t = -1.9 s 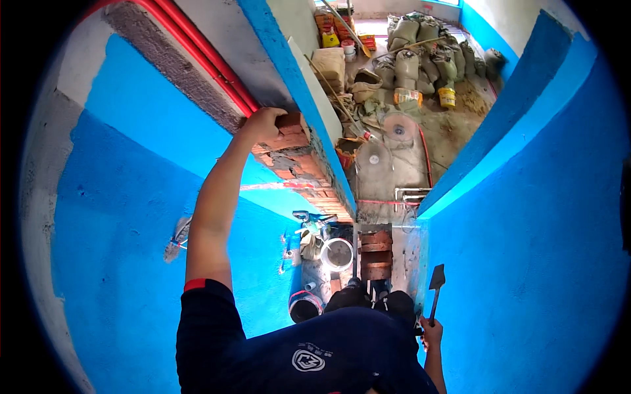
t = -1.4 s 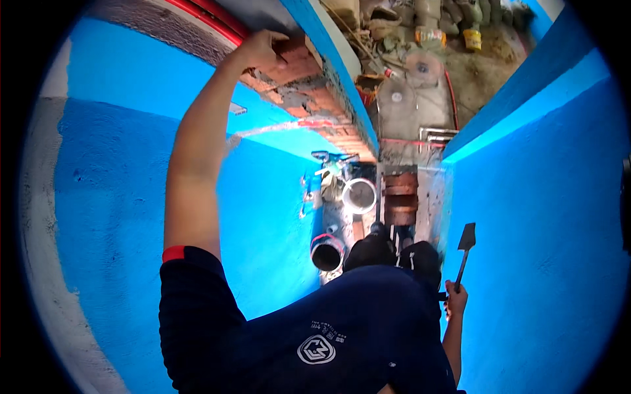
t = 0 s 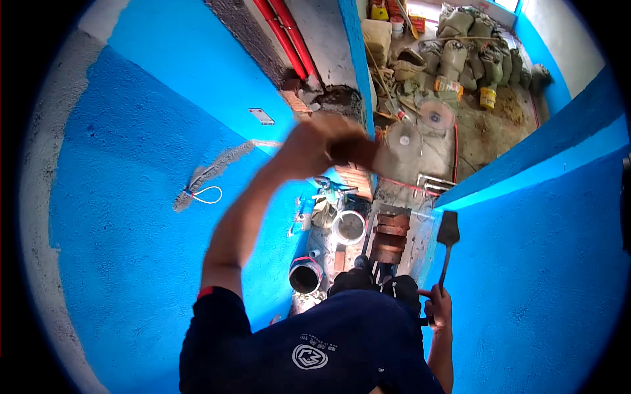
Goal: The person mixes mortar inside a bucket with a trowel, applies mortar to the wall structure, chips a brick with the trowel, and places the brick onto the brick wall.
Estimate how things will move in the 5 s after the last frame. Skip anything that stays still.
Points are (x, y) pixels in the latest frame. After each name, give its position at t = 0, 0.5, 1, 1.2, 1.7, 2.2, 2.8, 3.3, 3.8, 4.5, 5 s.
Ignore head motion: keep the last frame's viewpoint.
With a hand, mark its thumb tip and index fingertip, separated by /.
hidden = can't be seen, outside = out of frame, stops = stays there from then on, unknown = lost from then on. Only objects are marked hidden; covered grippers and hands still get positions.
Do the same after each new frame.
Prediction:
red clay brick: (353, 151) (411, 266) (409, 255) (366, 250) (284, 320) (289, 340) (284, 325) (281, 312) (281, 301) (278, 307) (313, 251)
metal brick trowel: (447, 252) (415, 232) (431, 230) (388, 215) (333, 133) (319, 137) (335, 166) (338, 165) (352, 124) (348, 134) (420, 256)
left hand: (348, 162)/(362, 136) (401, 263)/(412, 258) (407, 254)/(403, 229) (368, 245)/(375, 237) (286, 312)/(283, 311) (287, 331)/(286, 331) (282, 316)/(281, 316) (278, 302)/(279, 300) (270, 296)/(275, 290) (263, 305)/(272, 293) (318, 265)/(317, 228)
right hand: (435, 284)/(429, 290) (424, 272)/(412, 269) (417, 282)/(419, 261) (383, 272)/(389, 256) (334, 180)/(334, 185) (322, 179)/(326, 187) (354, 205)/(357, 219) (363, 191)/(369, 199) (374, 162)/(375, 185) (365, 182)/(370, 200) (420, 291)/(421, 304)

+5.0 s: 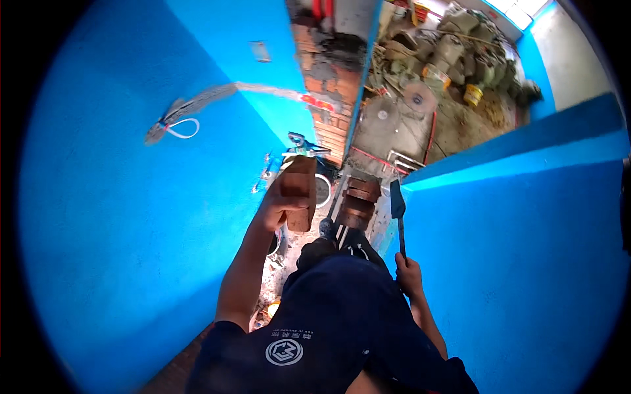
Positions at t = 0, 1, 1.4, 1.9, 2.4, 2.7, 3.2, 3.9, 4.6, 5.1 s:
red clay brick: (299, 192) (419, 232) (423, 230) (430, 227) (438, 224) (432, 214) (418, 219) (406, 223) (399, 224) (407, 224)
metal brick trowel: (399, 219) (532, 344) (430, 261) (443, 245) (427, 260) (496, 230) (524, 248) (425, 242) (513, 235) (530, 253)
left hand: (304, 207)/(304, 169) (423, 239)/(426, 227) (423, 237)/(436, 222) (420, 240)/(441, 207) (430, 236)/(444, 205) (425, 223)/(439, 195) (411, 227)/(425, 200) (401, 231)/(413, 205) (396, 234)/(405, 205) (403, 235)/(413, 206)
right hand: (397, 254)/(396, 269) (468, 302)/(455, 304) (419, 290)/(409, 300) (431, 286)/(420, 292) (423, 282)/(415, 291) (462, 279)/(453, 283) (472, 285)/(459, 292) (421, 274)/(417, 279) (466, 280)/(453, 287) (465, 276)/(453, 283)

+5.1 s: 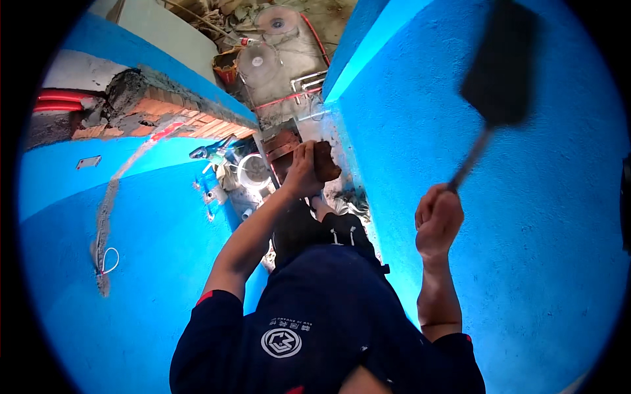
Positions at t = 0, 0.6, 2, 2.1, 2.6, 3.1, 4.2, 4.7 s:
red clay brick: (324, 163) (335, 161) (307, 137) (305, 146) (295, 183) (224, 162) (113, 79) (113, 82)
metal brick trowel: (492, 113) (359, 172) (376, 158) (383, 146) (310, 143) (264, 161) (313, 168) (267, 149)
left hand: (330, 175)/(315, 141) (334, 179)/(323, 141) (320, 153)/(300, 115) (310, 159)/(300, 125) (295, 208)/(269, 160) (207, 179)/(211, 152) (104, 101)/(106, 73) (105, 104)/(105, 75)
right hand: (416, 193)/(409, 205) (378, 204)/(377, 209) (387, 208)/(388, 217) (382, 198)/(382, 206) (324, 176)/(308, 183) (283, 156)/(273, 180) (321, 188)/(315, 203) (275, 188)/(280, 197)

